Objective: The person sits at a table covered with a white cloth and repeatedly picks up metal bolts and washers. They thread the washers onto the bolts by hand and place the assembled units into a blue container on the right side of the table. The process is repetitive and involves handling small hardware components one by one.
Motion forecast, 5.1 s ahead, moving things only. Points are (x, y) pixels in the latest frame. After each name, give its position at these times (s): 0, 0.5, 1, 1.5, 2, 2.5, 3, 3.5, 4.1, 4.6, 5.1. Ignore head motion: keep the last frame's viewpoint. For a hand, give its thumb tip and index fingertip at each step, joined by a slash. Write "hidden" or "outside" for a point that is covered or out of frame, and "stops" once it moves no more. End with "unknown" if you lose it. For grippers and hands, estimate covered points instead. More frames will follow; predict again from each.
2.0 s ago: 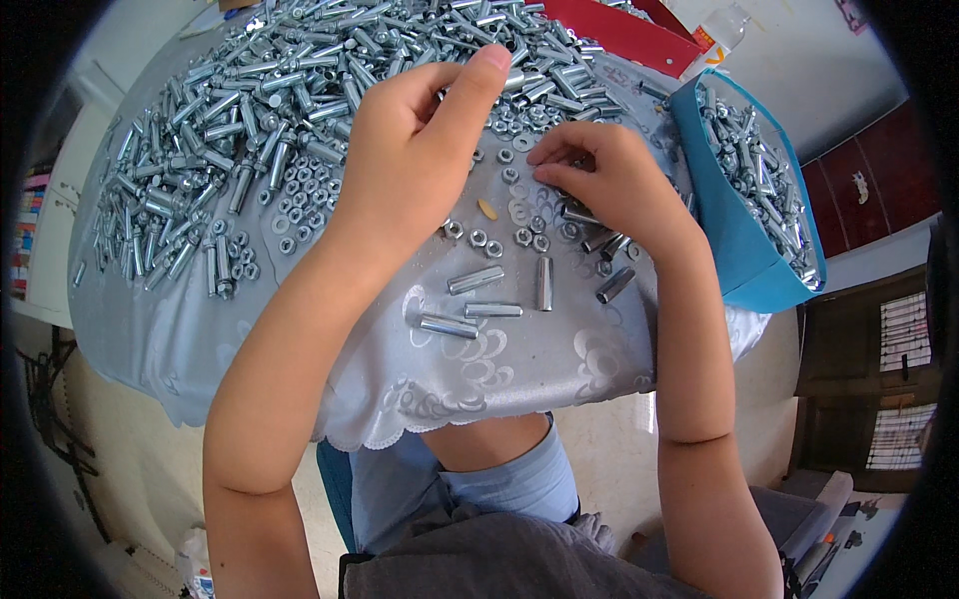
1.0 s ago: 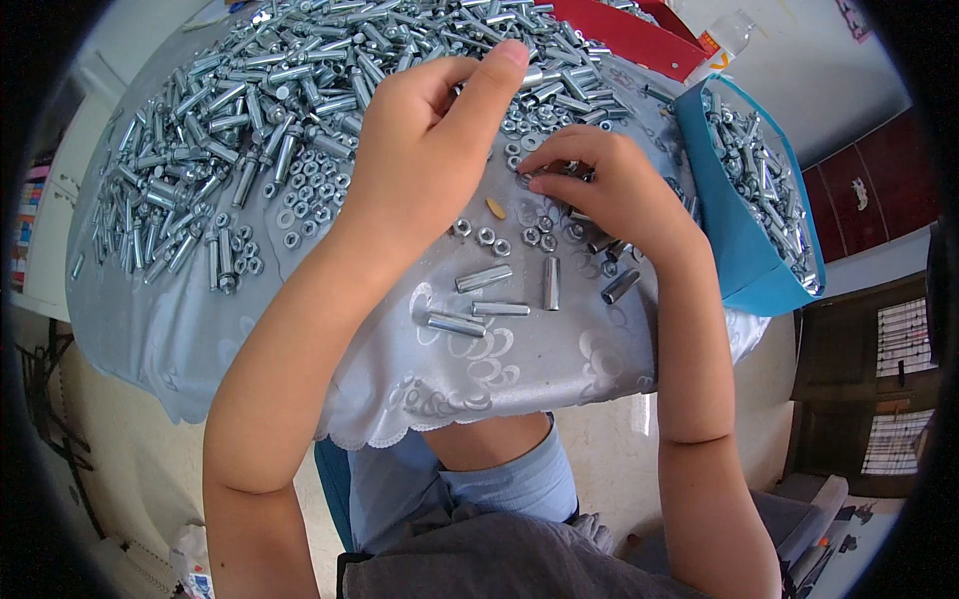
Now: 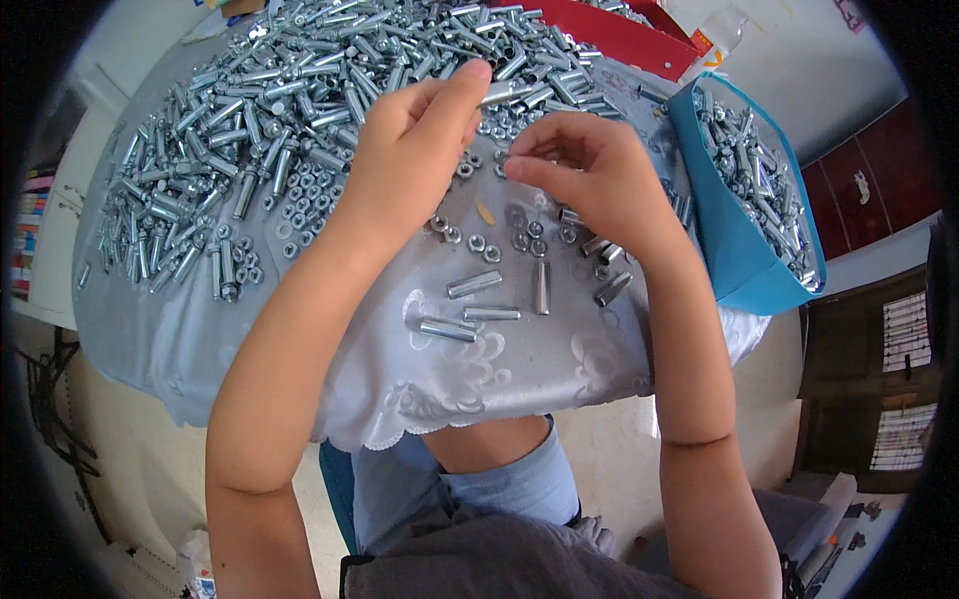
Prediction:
metal sleeve anchor bolt: (494, 94) (506, 118) (524, 146) (513, 125) (456, 87) (476, 102) (502, 119) (504, 128) (533, 145) (515, 115) (525, 124)
flat metal washer: (502, 169) (547, 116) (565, 148) (539, 116) (480, 76) (503, 96) (529, 119) (532, 125) (561, 147) (542, 113) (553, 123)
metal hex nut: (535, 229) (535, 229) (535, 229) (535, 229) (532, 229) (537, 232) (549, 122) (553, 132) (580, 145) (560, 112) (566, 123)
left hand: (485, 70)/(465, 141) (492, 83)/(461, 150) (515, 103)/(473, 176) (497, 92)/(446, 165) (444, 61)/(393, 139) (467, 70)/(407, 147) (493, 94)/(438, 158) (493, 102)/(445, 165) (526, 105)/(471, 176) (502, 82)/(451, 159) (511, 88)/(459, 166)
right hand: (518, 171)/(519, 161) (562, 117)/(545, 110) (583, 136)/(541, 130) (548, 108)/(535, 112) (546, 229)/(537, 212) (551, 237)/(550, 218) (563, 124)/(544, 109) (570, 122)/(547, 114) (604, 133)/(559, 128) (576, 126)/(546, 92) (557, 136)/(551, 92)

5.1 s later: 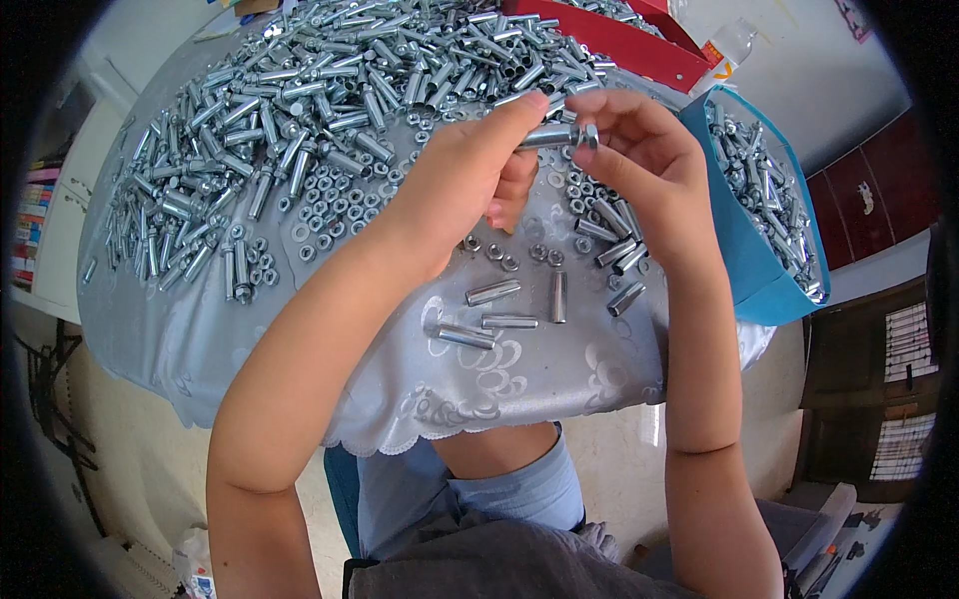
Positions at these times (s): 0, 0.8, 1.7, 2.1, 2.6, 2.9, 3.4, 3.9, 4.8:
metal sleeve anchor bolt: (550, 135) (529, 125) (528, 136) (533, 143) (535, 145) (532, 149) (555, 154) (557, 159) (566, 158)
flat metal washer: (575, 135) (554, 123) (550, 136) (557, 143) (559, 146) (555, 149) (572, 157) hidden hidden
metal hex nut: (590, 136) (569, 122) (563, 137) (568, 143) (567, 146) (565, 150) hidden hidden hidden
left hand: (537, 99)/(484, 174) (514, 94)/(465, 163) (517, 104)/(466, 165) (523, 109)/(473, 170) (527, 109)/(471, 172) (527, 110)/(471, 171) (556, 115)/(509, 193) (552, 125)/(518, 184) (560, 153)/(507, 168)
right hand: (581, 149)/(575, 104) (564, 155)/(568, 114) (562, 149)/(569, 134) (561, 150)/(573, 136) (556, 172)/(566, 156) (552, 167)/(567, 159) (576, 123)/(578, 202) (565, 128)/(582, 207) (575, 119)/(602, 195)

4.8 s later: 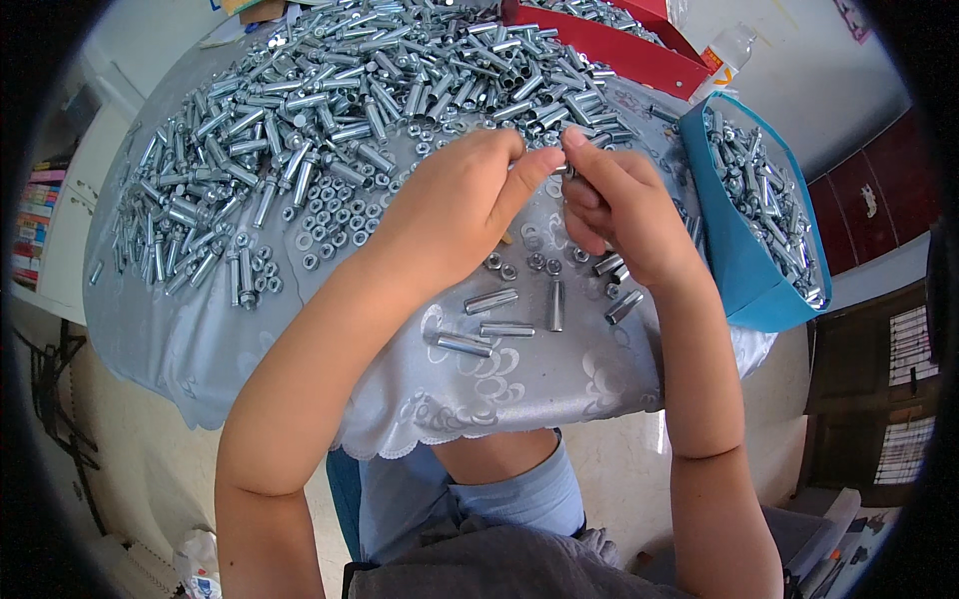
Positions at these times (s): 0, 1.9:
left hand: (554, 164)/(504, 179) (445, 144)/(447, 119)
right hand: (569, 130)/(596, 205) (645, 96)/(627, 134)

